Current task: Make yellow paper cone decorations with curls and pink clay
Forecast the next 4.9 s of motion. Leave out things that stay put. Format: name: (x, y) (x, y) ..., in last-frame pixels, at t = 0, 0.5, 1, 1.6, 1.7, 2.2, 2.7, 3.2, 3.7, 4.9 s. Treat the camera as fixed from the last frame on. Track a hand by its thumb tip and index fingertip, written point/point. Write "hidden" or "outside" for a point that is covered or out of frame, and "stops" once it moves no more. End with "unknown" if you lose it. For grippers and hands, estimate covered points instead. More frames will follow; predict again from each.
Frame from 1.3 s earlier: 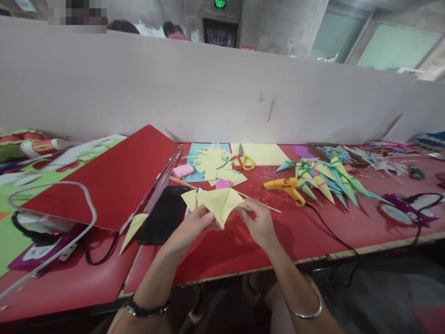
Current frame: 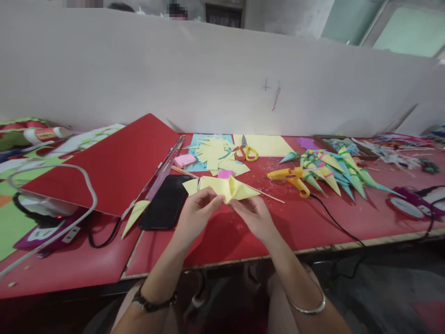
folded yellow paper: (227, 189) (228, 190) (224, 199) (221, 198) (220, 198) (223, 198) (225, 198) (229, 197) (236, 200) (230, 201)
left hand: (224, 198)/(220, 204) (226, 202)/(227, 200) (228, 202)/(228, 202) (229, 200)/(231, 200) (229, 200)/(232, 201) (230, 199)/(233, 203) (231, 202)/(228, 211) (228, 204)/(219, 216) (230, 204)/(216, 216) (224, 199)/(219, 222)
right hand: (229, 201)/(224, 197) (229, 201)/(224, 197) (225, 209)/(219, 205) (233, 195)/(233, 190) (233, 195)/(232, 197) (237, 193)/(237, 209) (239, 193)/(237, 206) (236, 201)/(235, 202) (239, 197)/(245, 210) (233, 199)/(235, 216)

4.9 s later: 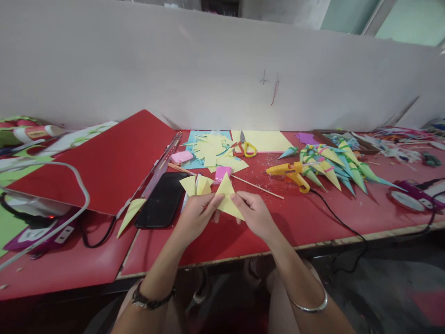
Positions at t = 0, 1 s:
folded yellow paper: (227, 198) (218, 193)
left hand: (221, 196)/(216, 220) (218, 191)/(215, 200)

